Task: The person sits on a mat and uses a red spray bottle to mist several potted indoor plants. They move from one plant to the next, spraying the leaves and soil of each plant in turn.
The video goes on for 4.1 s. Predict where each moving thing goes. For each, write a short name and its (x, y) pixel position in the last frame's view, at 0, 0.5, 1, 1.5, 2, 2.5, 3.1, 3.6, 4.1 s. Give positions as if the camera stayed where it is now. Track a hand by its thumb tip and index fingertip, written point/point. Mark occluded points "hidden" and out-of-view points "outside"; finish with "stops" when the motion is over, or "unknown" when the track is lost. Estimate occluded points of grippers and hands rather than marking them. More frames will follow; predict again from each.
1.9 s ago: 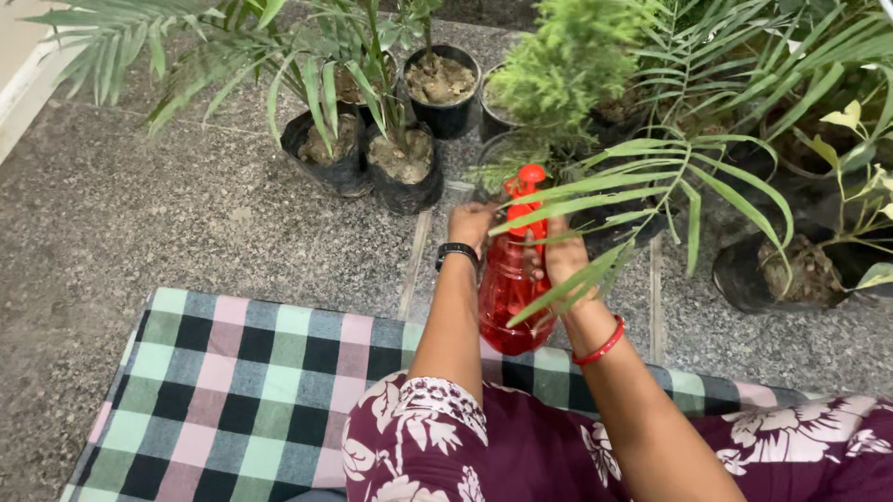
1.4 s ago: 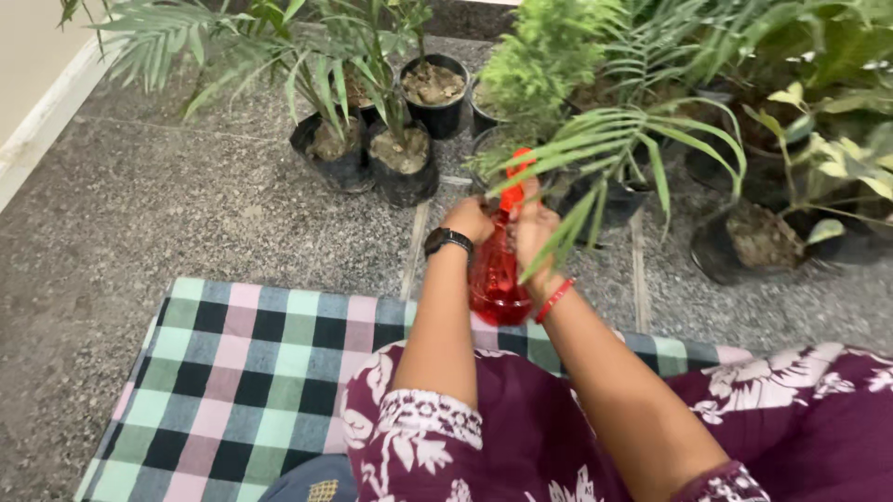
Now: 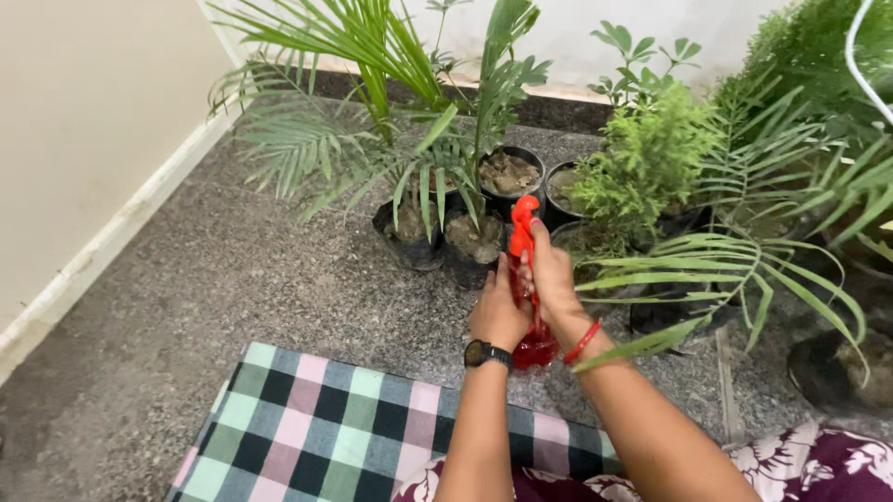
red spray bottle: (529, 296) (505, 298) (502, 289) (506, 285) (511, 292) (511, 295) (490, 274) (506, 251) (502, 250)
palm in black grow bag: (412, 229) (402, 233) (397, 224) (361, 216) (371, 222) stops
palm in black grow bag: (474, 244) (474, 244) (474, 244) (474, 244) (471, 244) (459, 262) (447, 263) stops
left hand: (524, 301)/(502, 253) (381, 242)/(400, 266) (384, 256)/(391, 256) (358, 249)/(367, 253) (462, 258)/(454, 268) (423, 273)/(426, 274) (470, 307)/(465, 310) (531, 307)/(494, 267) (533, 321)/(521, 266)
right hand: (538, 221)/(527, 259) (532, 227)/(522, 260) (535, 227)/(526, 260) (538, 224)/(529, 259) (537, 231)/(529, 259) (534, 227)/(524, 256) (504, 197)/(497, 237) (534, 188)/(520, 215) (528, 180)/(517, 205)

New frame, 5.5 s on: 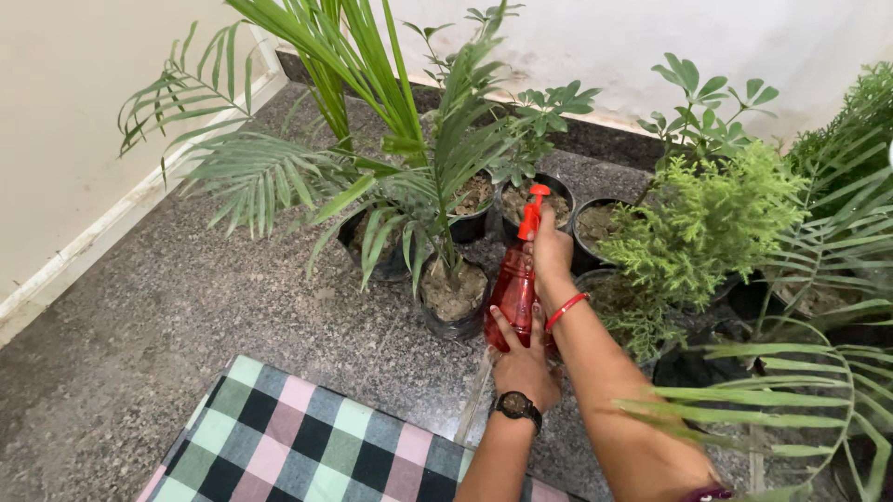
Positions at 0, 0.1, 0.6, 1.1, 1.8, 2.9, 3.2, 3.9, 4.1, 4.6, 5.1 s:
red spray bottle: (516, 279) (516, 278) (517, 280) (517, 278) (512, 278) (500, 258) (502, 253) stops
left hand: (556, 377)/(531, 304) (556, 376)/(531, 304) (555, 375)/(531, 303) (552, 377)/(532, 303) (555, 376)/(530, 301) (549, 346)/(535, 294) (544, 353)/(528, 301) (543, 357)/(531, 299) (541, 357)/(531, 299) (548, 358)/(534, 300) (552, 359)/(535, 301)
right hand: (548, 205)/(532, 239) (550, 208)/(532, 237) (547, 209)/(532, 238) (547, 204)/(533, 237) (534, 201)/(525, 237) (488, 182)/(491, 215) (488, 179)/(491, 215) (494, 184)/(495, 216) (493, 178)/(499, 214) (499, 182)/(503, 213) (507, 182)/(506, 212)

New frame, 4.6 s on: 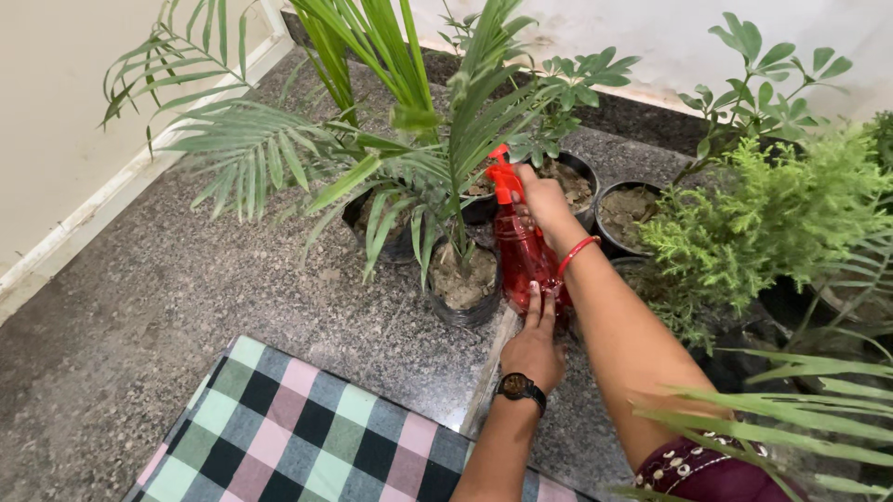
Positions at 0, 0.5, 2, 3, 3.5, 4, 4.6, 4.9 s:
red spray bottle: (519, 240) (522, 243) (523, 240) (523, 245) (522, 248) (521, 275) (662, 407) (678, 411)
potted bushy light-green conifer: (707, 262) (707, 262) (707, 262) (707, 262) (707, 262) (707, 262) (707, 262) (682, 270)
left hand: (559, 353)/(547, 293) (563, 355)/(548, 293) (560, 354)/(546, 292) (558, 355)/(544, 298) (558, 359)/(541, 301) (534, 365)/(530, 338) (577, 314)/(552, 329) (602, 320)/(590, 334)
right hand: (516, 167)/(518, 199) (525, 167)/(522, 198) (526, 162)/(521, 200) (530, 175)/(523, 206) (531, 181)/(524, 213) (529, 209)/(523, 246) (708, 372)/(694, 404) (755, 386)/(724, 418)

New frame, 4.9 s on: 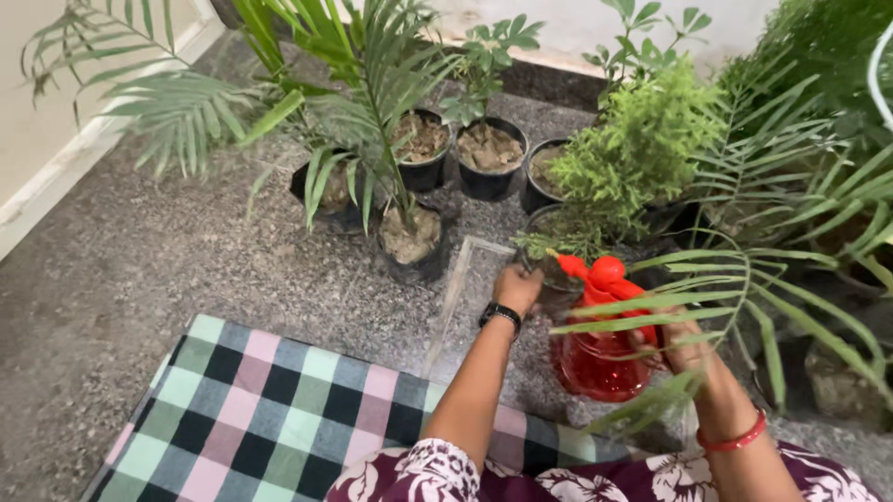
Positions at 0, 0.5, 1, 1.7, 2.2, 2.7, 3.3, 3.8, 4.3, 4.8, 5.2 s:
red spray bottle: (603, 337) (599, 332) (616, 339) (608, 312) (609, 310) (604, 289) (638, 359) (622, 368) (610, 358) stops
palm in black grow bag: (412, 240) (412, 240) (412, 240) (412, 240) (412, 240) hidden hidden (385, 240) (408, 211) (467, 196) (497, 165)
potted bushy light-green conifer: (589, 209) (510, 243) (416, 278) stops
potted umbrella plant: (490, 155) (490, 155) (490, 155) (490, 155) (495, 156) (512, 212) (573, 287) stops
left hand: (541, 272)/(532, 287) (456, 304)/(455, 301) (402, 353)/(411, 349) (511, 197)/(518, 220) (490, 179)/(495, 188) (496, 237)/(503, 245) (551, 383)/(545, 393) (348, 272)/(351, 278) (397, 246)/(406, 241) (442, 205)/(435, 206) (485, 197)/(466, 197)
right hand: (659, 305)/(640, 338) (652, 298)/(635, 318) (668, 293)/(650, 329) (677, 258)/(654, 269) (674, 257)/(652, 269) (708, 266)/(679, 279) (710, 313)/(690, 323) (614, 313)/(602, 343) (545, 299)/(532, 326) (571, 299)/(554, 324) (583, 310)/(564, 334)

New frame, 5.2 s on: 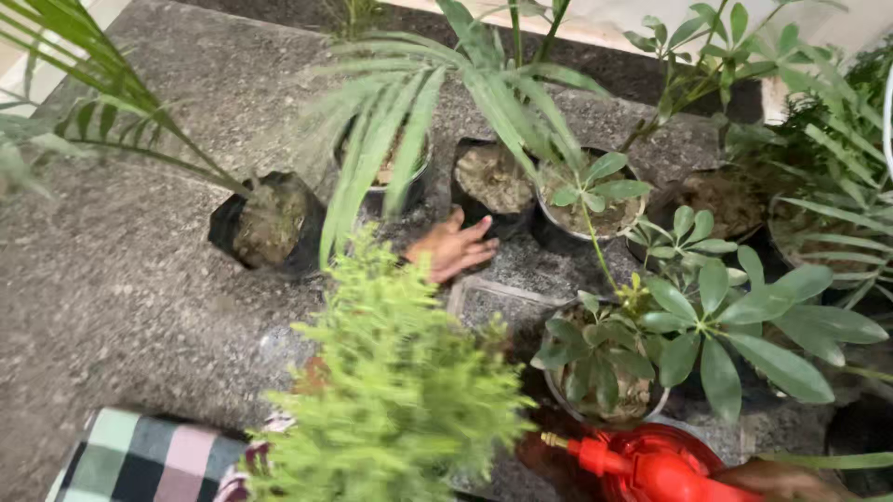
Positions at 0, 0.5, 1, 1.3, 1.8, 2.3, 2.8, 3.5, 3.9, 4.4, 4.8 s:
red spray bottle: (656, 470) outside outside (561, 496) (543, 473) (508, 441) (508, 430) (494, 432) (485, 448) stops
potted bushy light-green conifer: (391, 411) (387, 422) (364, 320) (344, 236) (334, 293) (334, 293) (334, 293) (334, 293) (346, 287) (359, 242) (358, 252)
left hand: (479, 223)/(456, 216) (342, 429)/(355, 399) (358, 373)/(341, 350) (375, 324)/(361, 315) (527, 483)/(502, 413) (516, 465)/(452, 376) (521, 447)/(476, 399) (522, 443)/(452, 401) (377, 345)/(371, 336) (377, 315)/(374, 328) (380, 338)/(375, 345)
right hand: (619, 398)/(592, 427) (619, 445)/(587, 474) (644, 496)/outside (642, 468)/(593, 491) (601, 469)/(572, 487) (544, 422)/(521, 458) (545, 393)/(523, 434) (479, 367)/(485, 410) (472, 363)/(479, 408) (462, 360)/(474, 406) (471, 360)/(480, 411)

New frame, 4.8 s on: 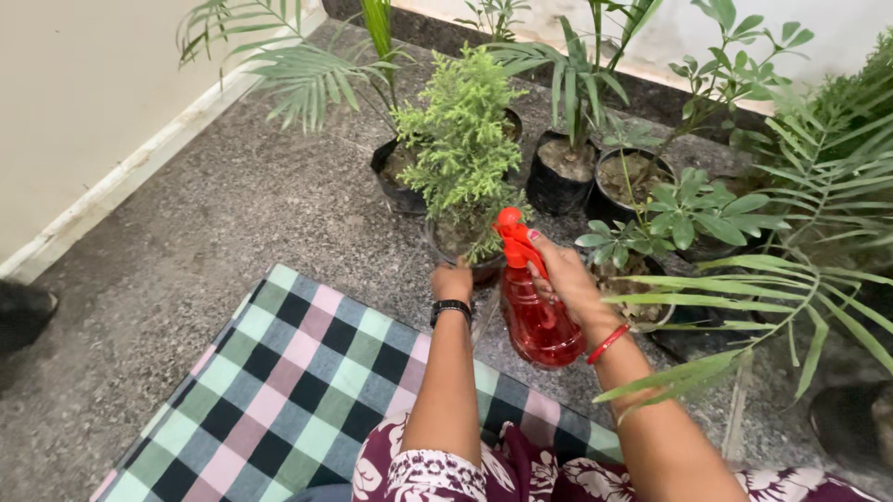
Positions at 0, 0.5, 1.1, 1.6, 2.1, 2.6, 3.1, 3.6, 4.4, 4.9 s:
red spray bottle: (534, 300) (535, 296) (531, 296) (563, 235) (545, 182) (528, 183) (517, 177) stops
left hand: (461, 258)/(454, 267) (512, 299)/(496, 263) (536, 301)/(508, 270) (561, 257)/(525, 192) (564, 259)/(558, 206) (547, 261)/(544, 215) (546, 271)/(529, 225) (541, 279)/(526, 226) (545, 278)/(526, 227) (555, 271)/(527, 224)
right hand: (538, 236)/(538, 273) (536, 237)/(537, 272) (528, 238)/(528, 269) (593, 148)/(576, 198) (541, 97)/(536, 135) (535, 120)/(528, 154) (520, 116)/(514, 142) (517, 118)/(514, 144) stops

